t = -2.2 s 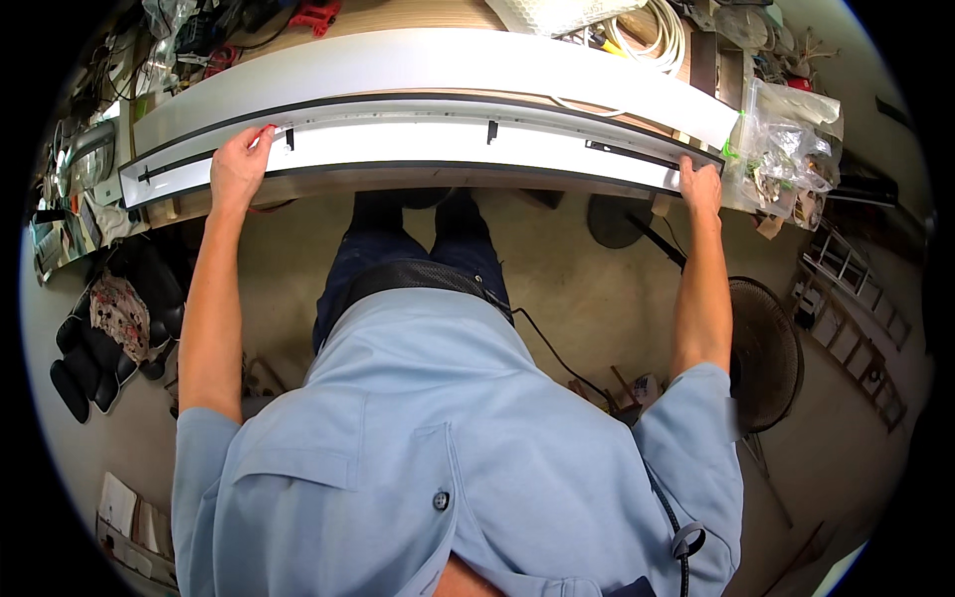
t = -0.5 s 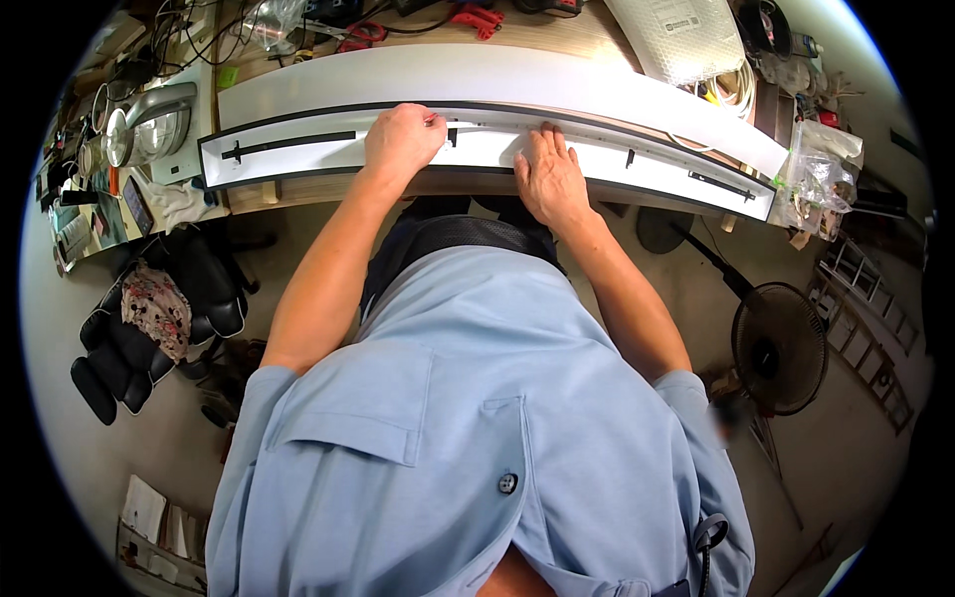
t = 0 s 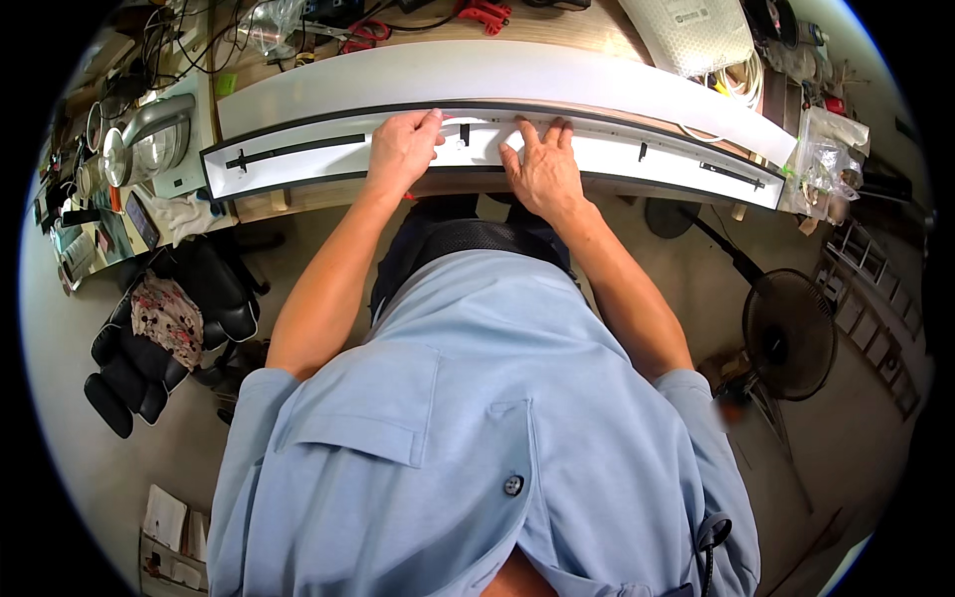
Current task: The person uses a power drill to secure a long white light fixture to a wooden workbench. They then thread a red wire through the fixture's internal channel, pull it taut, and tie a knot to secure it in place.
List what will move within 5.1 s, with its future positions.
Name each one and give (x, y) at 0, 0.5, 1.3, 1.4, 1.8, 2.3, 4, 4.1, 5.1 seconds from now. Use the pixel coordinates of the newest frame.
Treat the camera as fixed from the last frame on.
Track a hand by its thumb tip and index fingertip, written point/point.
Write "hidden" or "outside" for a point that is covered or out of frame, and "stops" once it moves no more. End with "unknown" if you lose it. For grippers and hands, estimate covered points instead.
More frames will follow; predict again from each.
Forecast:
thin red wire-like backing tape: (442, 116) (290, 172) (192, 217) (186, 229) (225, 204) (217, 159) (186, 194) (187, 189) (195, 177)
white LED strip: (475, 119) (375, 135) (293, 131) (285, 141) (297, 143) (303, 140) (329, 139) stops
left hand: (439, 113)/(441, 128) (225, 167)/(238, 164) (83, 220)/(96, 222) (108, 205)/(108, 214) (178, 187)/(162, 187) (177, 168)/(170, 173) (279, 157)/(276, 157) (280, 153)/(277, 152) (295, 145)/(295, 140)
right hand: (504, 148)/(525, 118) (507, 149)/(530, 118) (504, 126)/(537, 108) (497, 122)/(537, 110) (488, 114)/(549, 118) (482, 128)/(560, 125) (482, 126)/(549, 125) (482, 125)/(548, 125) (355, 153)/(375, 124)

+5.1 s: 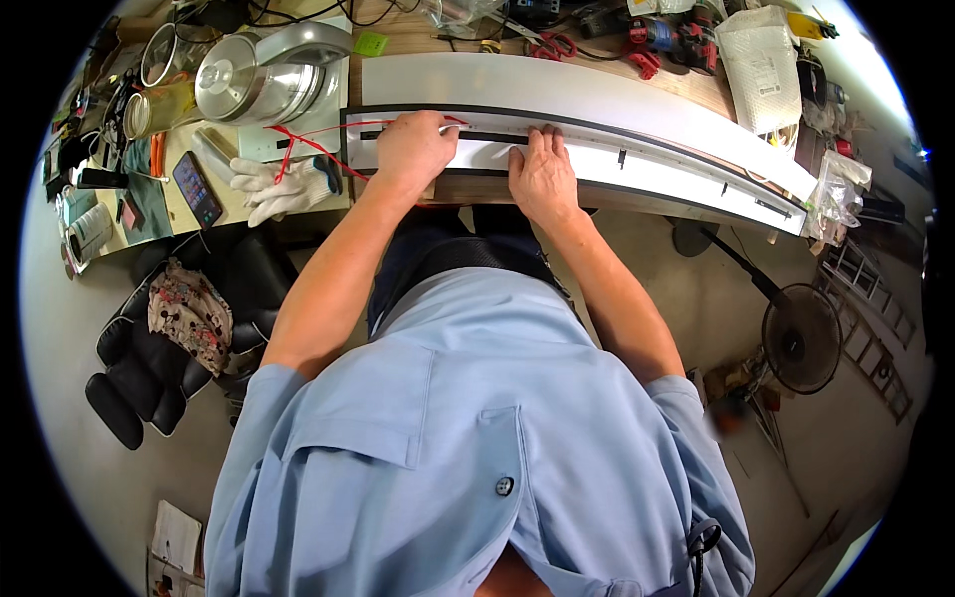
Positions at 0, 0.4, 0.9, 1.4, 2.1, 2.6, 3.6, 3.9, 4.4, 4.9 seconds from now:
thin red wire-like backing tape: (306, 142) (298, 146) (301, 153) (303, 158) (317, 178) (239, 226) (338, 255) (367, 208) (342, 211) (342, 200)
white LED strip: (483, 128) (474, 129) (462, 138) (454, 147) (419, 143) (392, 151) (409, 148) (408, 147) (401, 135) (404, 125)
left hand: (455, 131)/(444, 126) (455, 132)/(443, 131) (444, 127)/(446, 125) (454, 137)/(451, 150) (275, 178)/(284, 197) (129, 326)/(132, 336) (277, 300)/(284, 294) (363, 211)/(352, 207) (335, 162)/(329, 185) (343, 134)/(312, 148)
right hand: (517, 153)/(537, 130) (496, 138)/(509, 140) (493, 130)/(510, 145) (489, 132)/(507, 142) (488, 131)/(509, 136) (490, 127)/(514, 133) (493, 125)/(515, 133) (494, 126)/(514, 133) (490, 129)/(511, 137) (489, 129)/(502, 141)

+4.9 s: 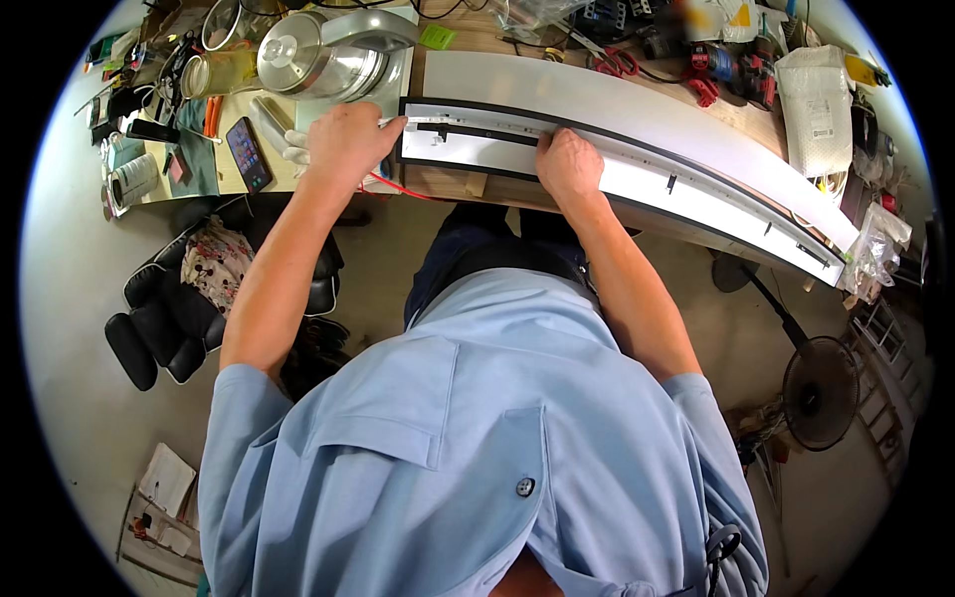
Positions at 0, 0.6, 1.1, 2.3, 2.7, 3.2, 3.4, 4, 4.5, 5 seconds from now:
thin red wire-like backing tape: (392, 185) (415, 191) (424, 195) (420, 170) (434, 173) (427, 163) (428, 162) (438, 161) stops
white LED strip: (463, 121) (431, 115) (425, 120) (440, 159) (462, 158) (460, 150) (462, 151) (470, 141) stops
left hand: (401, 122)/(369, 131) (415, 118)/(390, 125) (416, 126)/(394, 130) (407, 130)/(403, 144) (418, 140)/(417, 149) (410, 137)/(413, 151) (405, 143)/(402, 156) (415, 139)/(417, 134) (425, 132)/(424, 131) (423, 132)/(422, 132)
right hand: (545, 137)/(556, 150) (449, 122)/(467, 134) (446, 118)/(462, 134) (472, 180)/(479, 185) (502, 161)/(508, 166) (503, 157)/(506, 165) (504, 156)/(507, 169) (511, 145)/(514, 147) stops

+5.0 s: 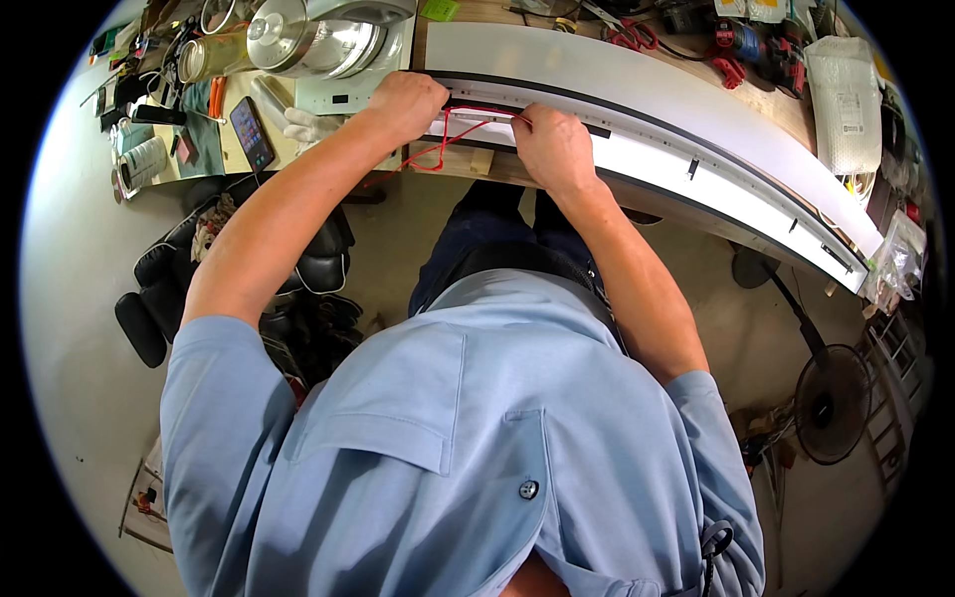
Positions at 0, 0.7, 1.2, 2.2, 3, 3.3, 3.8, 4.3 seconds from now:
thin red wire-like backing tape: (445, 137) (447, 135) (443, 135) (605, 196) (477, 155) (478, 150) (558, 230) (707, 260)
white LED strip: (480, 115) (482, 114) (477, 112) (521, 138) (527, 145) (530, 142) (532, 147) (577, 164)
right hand: (520, 119)/(528, 124) (519, 121)/(528, 123) (513, 122)/(523, 126) (834, 275)/(821, 292) (478, 181)/(497, 167) (467, 165)/(483, 172) (597, 182)/(593, 196) (773, 317)/(768, 326)

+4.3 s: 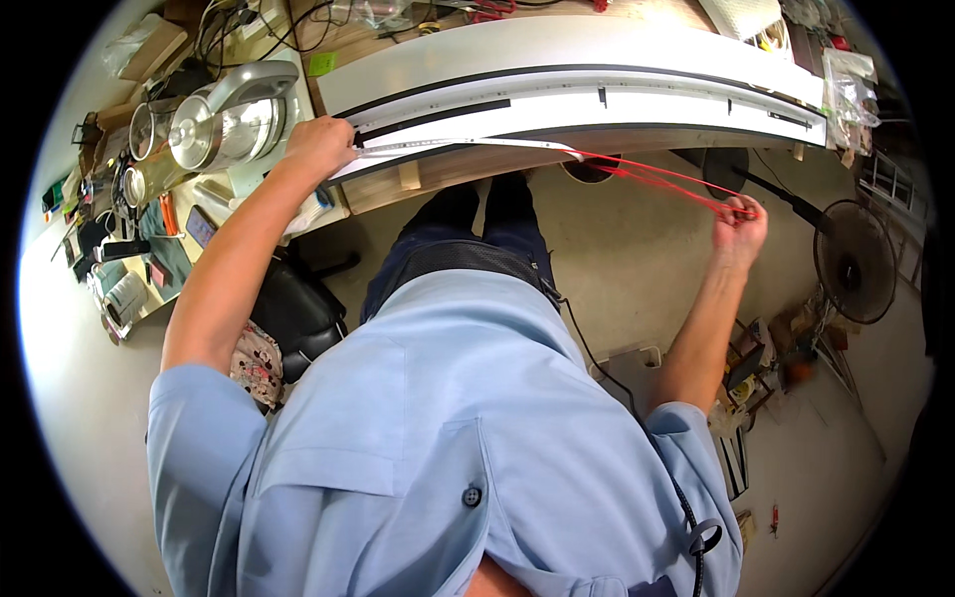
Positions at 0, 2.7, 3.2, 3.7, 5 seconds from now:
thin red wire-like backing tape: (664, 179) hidden hidden (860, 198) (659, 160)
white LED strip: (492, 142) (597, 129) (682, 129) (668, 127) (644, 144)
left hand: (348, 154)/(343, 150) (366, 159)/(339, 155) (690, 142)/(675, 139) (676, 130)/(670, 134) (677, 146)/(677, 152)

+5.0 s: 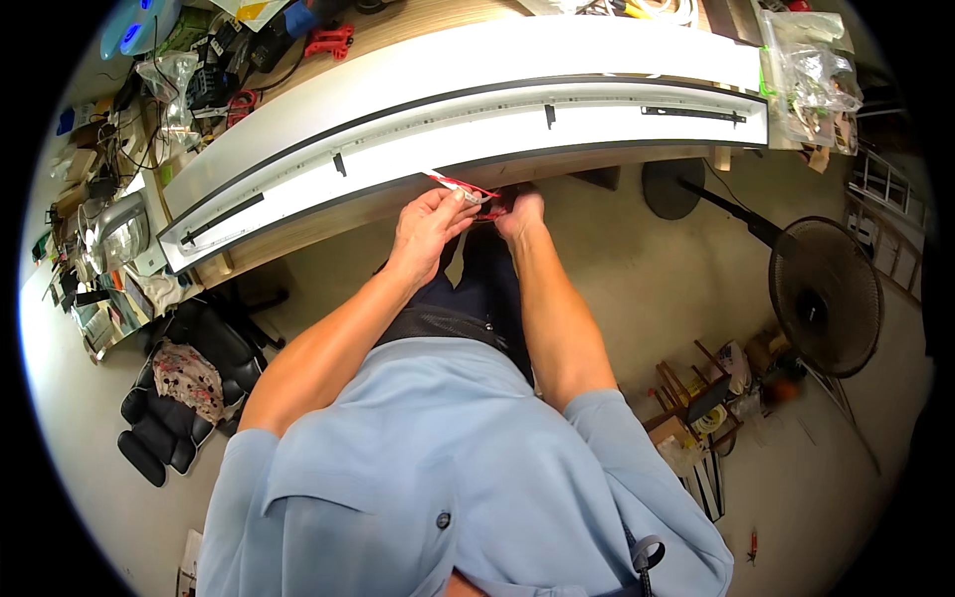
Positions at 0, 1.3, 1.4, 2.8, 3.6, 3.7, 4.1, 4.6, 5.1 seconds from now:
thin red wire-like backing tape: (483, 201) (599, 180) (601, 175) (584, 156) (555, 141) (549, 138) (567, 130) (552, 113) (586, 124)
white LED strip: (460, 187) (547, 172) (553, 167) (488, 131) (472, 134) (460, 135) (469, 117) (450, 117) (466, 117)
left hand: (460, 191)/(471, 196) (452, 174)/(464, 163) (453, 171)/(465, 160) (591, 182)/(599, 172) (416, 151)/(415, 131) (397, 152)/(405, 117) (402, 151)/(425, 152) (385, 142)/(397, 156) (395, 143)/(395, 136)
right hand: (519, 176)/(505, 173) (703, 144)/(669, 126) (700, 141)/(668, 125) (604, 172)/(587, 136) (572, 146)/(568, 135) (573, 146)/(568, 133) (580, 136)/(580, 130) (573, 120)/(570, 115) (611, 99)/(606, 103)

